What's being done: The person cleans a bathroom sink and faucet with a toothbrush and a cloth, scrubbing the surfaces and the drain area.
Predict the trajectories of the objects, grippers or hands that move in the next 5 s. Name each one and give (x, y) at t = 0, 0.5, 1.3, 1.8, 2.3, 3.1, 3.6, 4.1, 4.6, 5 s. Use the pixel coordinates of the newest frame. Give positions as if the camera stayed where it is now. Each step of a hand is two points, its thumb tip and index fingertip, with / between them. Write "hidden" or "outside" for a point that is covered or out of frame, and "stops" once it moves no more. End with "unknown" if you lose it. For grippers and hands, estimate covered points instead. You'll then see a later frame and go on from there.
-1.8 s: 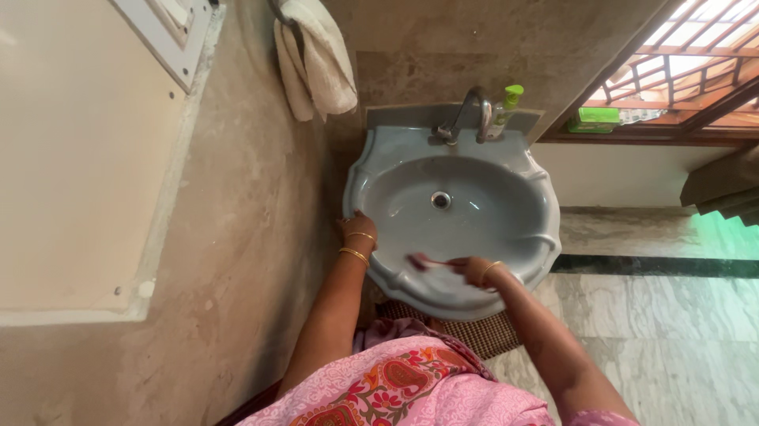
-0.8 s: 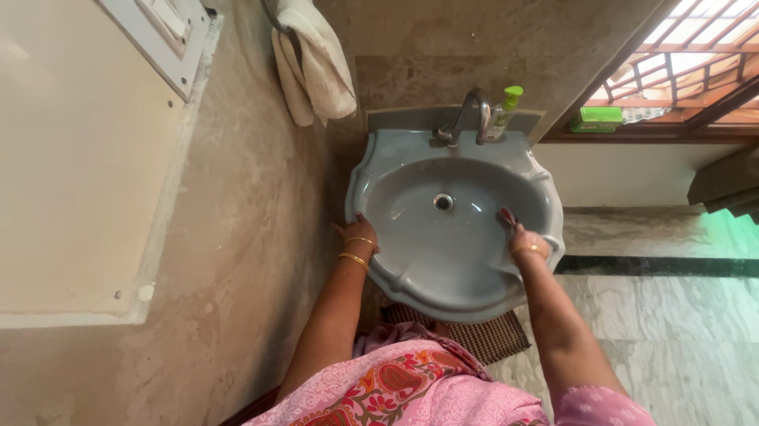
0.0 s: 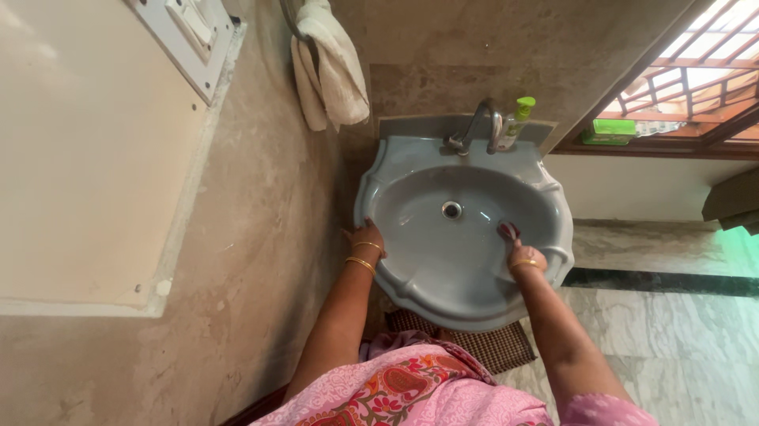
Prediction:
red and pink scrub brush: (516, 243) (456, 265) (438, 280) (443, 260) (511, 271) (442, 288) (433, 277) (458, 260) (469, 256) (503, 257)
left hand: (384, 257)/(364, 216) (384, 256)/(365, 216) (387, 256)/(366, 220) (380, 273)/(376, 258) (389, 285)/(379, 257) (378, 243)/(373, 230) (378, 270)/(378, 246) (382, 266)/(380, 242) stops
right hand: (517, 246)/(517, 234) (459, 272)/(457, 261) (448, 293)/(446, 282) (451, 270)/(451, 257) (498, 268)/(508, 272) (456, 293)/(453, 284) (449, 288)/(444, 278) (465, 268)/(463, 258) (469, 261)/(469, 251) (498, 264)/(500, 257)

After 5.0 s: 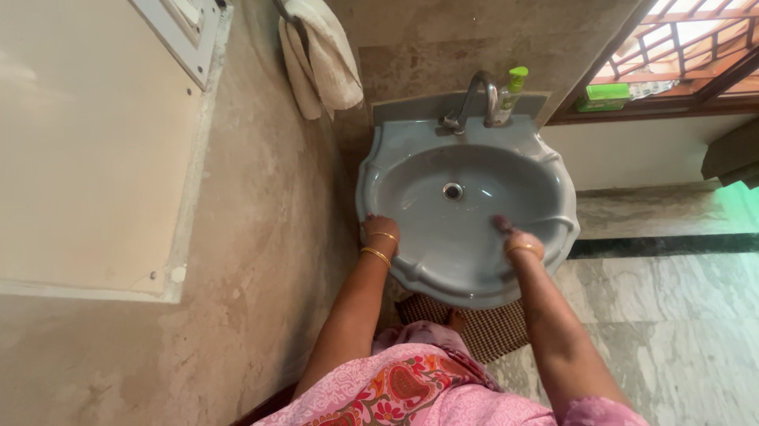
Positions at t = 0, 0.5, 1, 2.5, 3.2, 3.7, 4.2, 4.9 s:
red and pink scrub brush: (510, 232) (513, 258) (483, 276) (515, 229) (497, 227) (498, 232) (438, 211) (524, 223)
left hand: (394, 256)/(386, 227) (397, 256)/(379, 214) (400, 257)/(381, 214) (397, 255)/(379, 210) (399, 259)/(379, 213) (400, 248)/(381, 210) (388, 219)/(383, 206) (396, 229)/(390, 215)
right hand: (506, 239)/(507, 232) (516, 260)/(510, 256) (496, 283)/(494, 277) (512, 236)/(511, 224) (494, 234)/(493, 225) (500, 239)/(497, 229) (454, 219)/(443, 209) (527, 222)/(526, 227)

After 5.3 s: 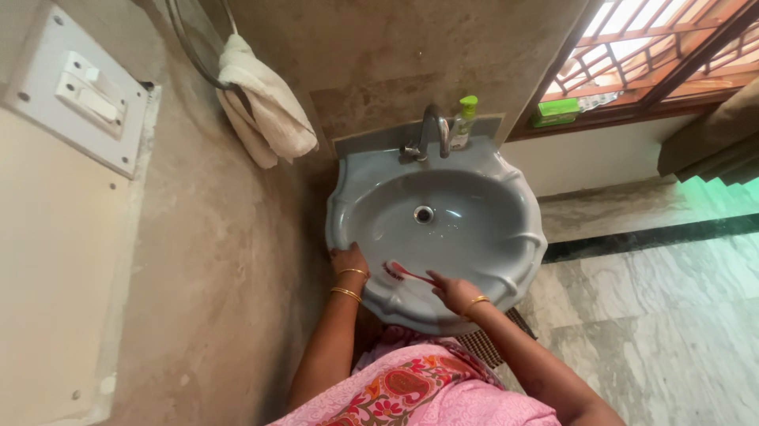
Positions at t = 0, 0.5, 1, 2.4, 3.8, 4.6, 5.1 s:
red and pink scrub brush: (419, 278) (452, 269) (486, 249) (427, 287) (482, 250) (437, 242) (499, 258)
left hand: (355, 244)/(340, 255) (368, 290)/(343, 258) (361, 289)/(354, 266) (362, 289)/(355, 268) (361, 288)/(354, 265) (366, 285)/(344, 248) (371, 288)/(346, 255)
right hand: (435, 292)/(430, 275) (459, 283)/(453, 267) (484, 249)/(486, 247) (443, 292)/(439, 284) (478, 250)/(476, 241) (443, 255)/(441, 241) (489, 260)/(495, 257)

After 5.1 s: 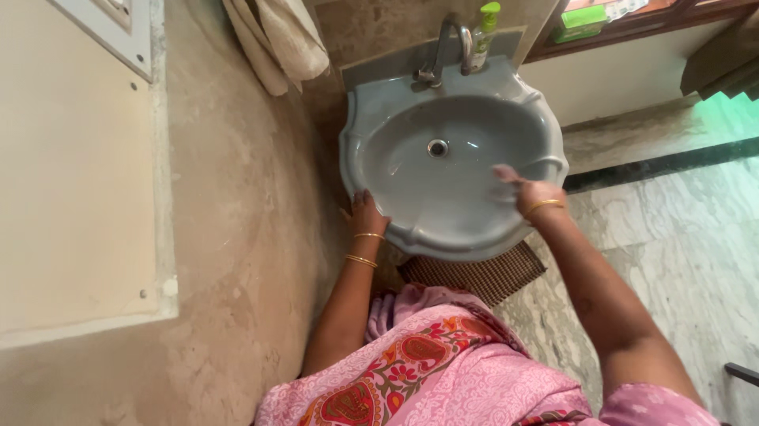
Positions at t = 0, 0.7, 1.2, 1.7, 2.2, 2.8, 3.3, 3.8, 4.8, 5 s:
red and pink scrub brush: (521, 182) (527, 160) (411, 180) (435, 111) (461, 113) (466, 120) (462, 129) (465, 132) (472, 110) (469, 109)
chrome faucet handle: (422, 77) (422, 77) (422, 77) (422, 77) (422, 77) (413, 58) stops
left hand: (391, 219)/(364, 188) (409, 226)/(374, 194) (405, 230)/(375, 196) (391, 209)/(376, 202) (401, 124)/(378, 99) (423, 86)/(409, 46) (417, 126)/(410, 104) (445, 80)/(449, 74) (437, 69)/(439, 72) (437, 71)/(439, 77)
right hand: (511, 184)/(516, 182) (536, 171)/(532, 161) (427, 196)/(418, 179) (444, 134)/(439, 113) (467, 124)/(467, 112) (475, 134)/(475, 129) (475, 134)/(469, 139) (478, 137)/(470, 144) (482, 120)/(473, 127) (478, 121)/(464, 127)

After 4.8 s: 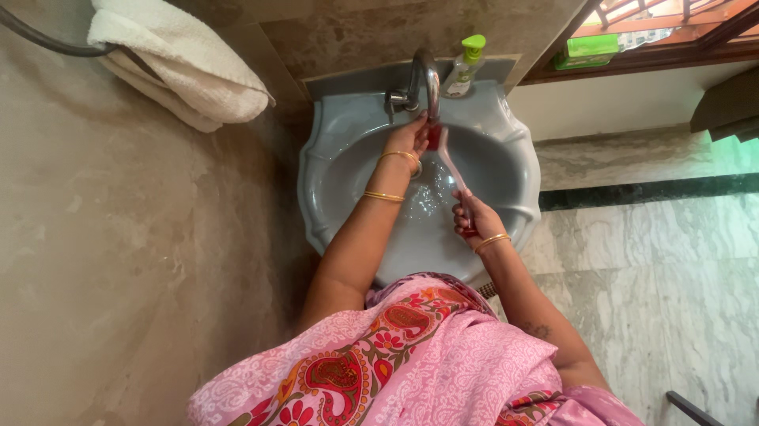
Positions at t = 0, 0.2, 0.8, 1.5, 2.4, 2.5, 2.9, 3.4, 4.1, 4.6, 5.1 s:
red and pink scrub brush: (455, 178) (451, 179) (437, 169) (408, 195) (360, 208) (355, 207) (337, 209) (335, 208) (378, 195) (430, 182) (438, 181)
left hand: (424, 115)/(427, 116) (423, 118)/(426, 121) (401, 115)/(422, 115) (405, 170)/(408, 166) (357, 187)/(360, 184) (351, 186)/(354, 182) (332, 187)/(335, 182) (331, 186)/(334, 178) (376, 168)/(380, 165) (420, 136)/(395, 124) (406, 104)/(406, 85)
right hand: (465, 192)/(454, 196) (459, 197)/(443, 198) (447, 181)/(426, 192) (438, 179)/(428, 186) (453, 107)/(433, 114) (452, 109)/(437, 112) (451, 117)/(442, 116) (452, 120)/(444, 123) (426, 180)/(425, 184) (444, 194)/(438, 188) (445, 188)/(443, 182)

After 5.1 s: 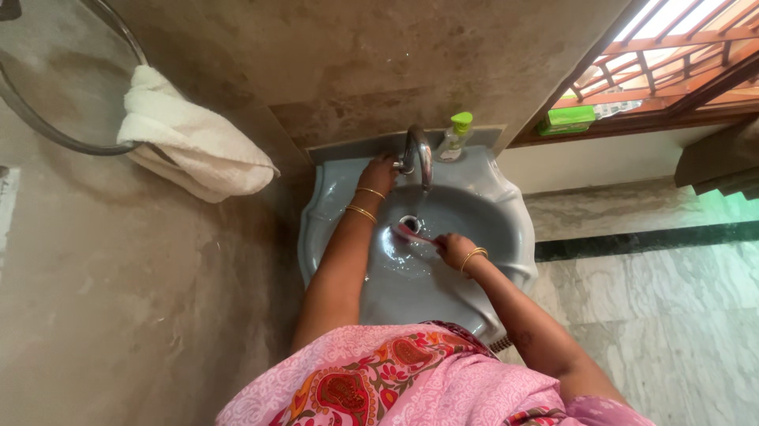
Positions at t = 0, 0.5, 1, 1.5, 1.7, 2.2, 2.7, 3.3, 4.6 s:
red and pink scrub brush: (431, 241) (434, 239) (443, 240) (447, 302) (427, 297) (426, 330) (465, 312) (457, 324) (371, 302)
chrome faucet handle: (394, 164) (392, 162) (390, 164) (379, 181) stops
left hand: (395, 170)/(394, 153) (392, 169)/(387, 156) (396, 167)/(385, 161) (351, 263)/(339, 236) (351, 274)/(340, 248) (349, 297)/(337, 271) (352, 310)/(319, 280) (339, 307)/(321, 294) (336, 281)/(324, 281)
right hand: (438, 249)/(435, 242) (445, 248)/(445, 242) (467, 250)/(453, 236) (447, 302)/(445, 297) (442, 306)/(430, 294) (430, 339)/(421, 321) (468, 322)/(459, 299) (447, 327)/(446, 304) (383, 318)/(381, 303)

